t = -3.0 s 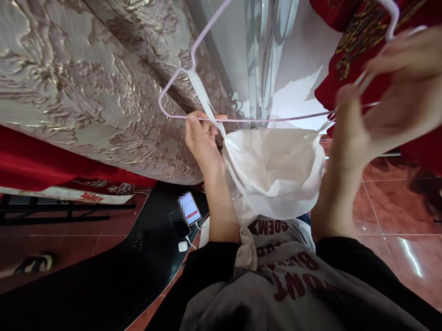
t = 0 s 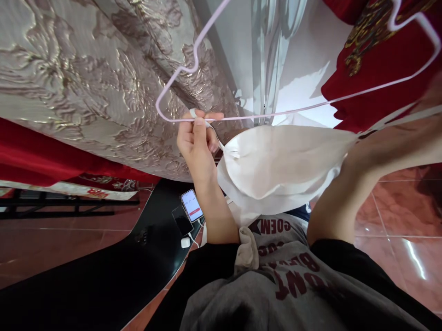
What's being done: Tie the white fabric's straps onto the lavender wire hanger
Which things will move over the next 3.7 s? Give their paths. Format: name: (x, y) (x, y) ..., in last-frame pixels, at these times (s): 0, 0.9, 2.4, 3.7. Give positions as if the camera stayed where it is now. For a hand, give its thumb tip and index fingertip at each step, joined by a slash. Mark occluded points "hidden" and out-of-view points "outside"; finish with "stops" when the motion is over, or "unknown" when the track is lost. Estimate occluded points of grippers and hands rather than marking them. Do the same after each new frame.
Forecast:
lavender wire hanger: (283, 113) (274, 116) (283, 117) (268, 117)
white fabric garment with straps: (280, 171) (266, 172) (276, 171) (265, 168)
left hand: (200, 118)/(204, 120) (185, 78)/(194, 76) (177, 105)/(200, 124) (146, 125)/(143, 101)
right hand: outside (282, 118)/(279, 121) (365, 50)/(346, 40) (273, 126)/(263, 121)

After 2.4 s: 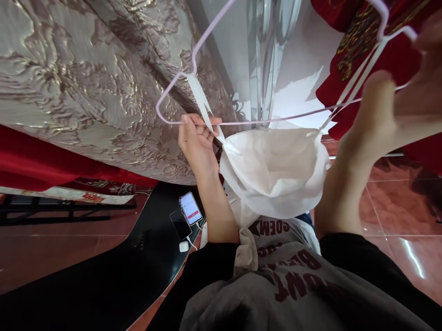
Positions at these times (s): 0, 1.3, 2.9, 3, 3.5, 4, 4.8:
lavender wire hanger: (280, 120) (265, 120) (280, 116) (283, 117) (270, 121) (273, 122) (269, 117)
white fabric garment with straps: (274, 173) (263, 170) (277, 171) (273, 172) (260, 172) (262, 173) (267, 174)
left hand: (175, 109)/(199, 127) (144, 128)/(141, 105) (210, 114)/(201, 125) (211, 113)/(203, 125) (153, 138)/(115, 132) (123, 82)/(114, 73) (173, 115)/(188, 125)
right hand: (355, 57)/(338, 47) (270, 128)/(260, 124) (433, 92)/outside (368, 94)/(375, 83) (295, 125)/(277, 122) (300, 123)/(279, 123) (314, 119)/(302, 113)

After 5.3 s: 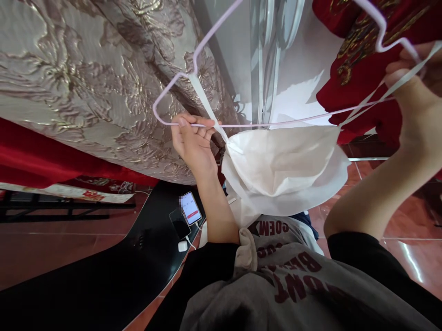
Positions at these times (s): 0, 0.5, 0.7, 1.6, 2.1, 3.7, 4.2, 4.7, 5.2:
lavender wire hanger: (283, 122) (278, 119) (264, 120) (261, 124) (264, 124) (277, 124) (263, 122) (270, 122) (271, 125)
white fabric garment with straps: (280, 171) (275, 173) (266, 175) (261, 175) (267, 173) (273, 166) (263, 174) stops
left hand: (178, 111)/(188, 124) (181, 113)/(190, 124) (182, 113)/(195, 119) (196, 129)/(215, 128) (180, 112)/(196, 97) (192, 111)/(204, 127) (199, 117)/(203, 124) (143, 133)/(123, 113) (157, 70)/(140, 64)

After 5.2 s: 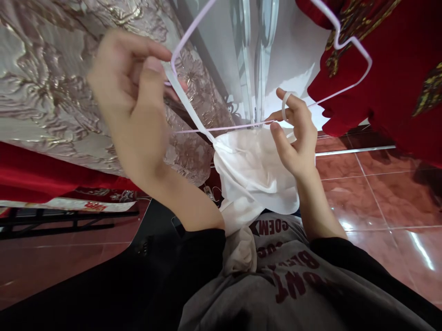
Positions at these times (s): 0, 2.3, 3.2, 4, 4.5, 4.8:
lavender wire hanger: (259, 124) (270, 117) (256, 116) (254, 116) (265, 116) (264, 116)
white fabric garment with straps: (254, 173) (267, 171) (255, 170) (259, 168) (262, 163) (270, 171)
left hand: (139, 78)/(119, 74) (176, 116)/(194, 126) (120, 130)/(126, 108) (192, 116)/(194, 122) (193, 117)/(196, 126) (196, 119)/(197, 125)
right hand: (274, 127)/(276, 95) (308, 99)/(310, 68) (263, 126)/(253, 119) (317, 94)/(314, 79) unknown

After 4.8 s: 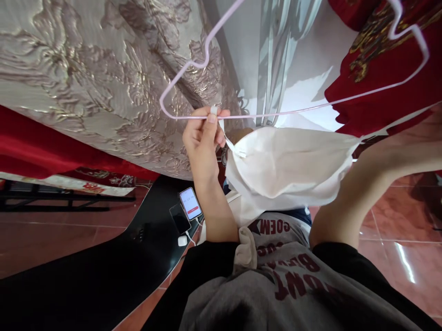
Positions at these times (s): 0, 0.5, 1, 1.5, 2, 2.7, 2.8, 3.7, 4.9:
lavender wire hanger: (287, 112) (285, 109) (288, 114) (284, 117) (282, 110) (293, 114) (298, 115) (295, 109) (275, 118)
white fabric garment with straps: (285, 170) (271, 170) (270, 169) (271, 171) (270, 171) (283, 168) (282, 169) (279, 167) (265, 171)
left hand: (216, 108)/(215, 114) (206, 115)/(204, 105) (182, 83)/(199, 71) (178, 110)/(161, 103) (188, 104)/(200, 118) (184, 102)/(201, 117) (184, 100)/(202, 118) (197, 105)/(208, 118) (174, 105)/(193, 108)

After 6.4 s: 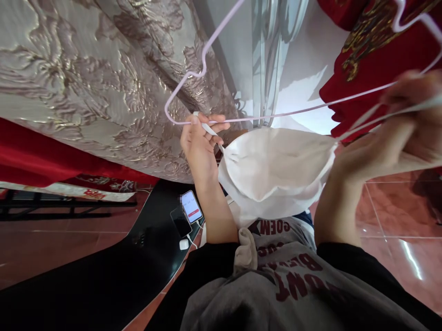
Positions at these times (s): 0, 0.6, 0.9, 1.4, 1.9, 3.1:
lavender wire hanger: (294, 112) (287, 114) (284, 115) (277, 117) (286, 112) (293, 116)
left hand: (192, 106)/(206, 123) (166, 137)/(159, 115) (176, 99)/(191, 71) (159, 105)/(183, 114) (161, 116)/(182, 126) (169, 109)/(187, 125)
right hand: (381, 111)/(399, 93) (308, 110)/(294, 98) (305, 112)/(293, 99) (300, 119)/(286, 102) (400, 83)/(403, 75) (390, 79)/(412, 55)

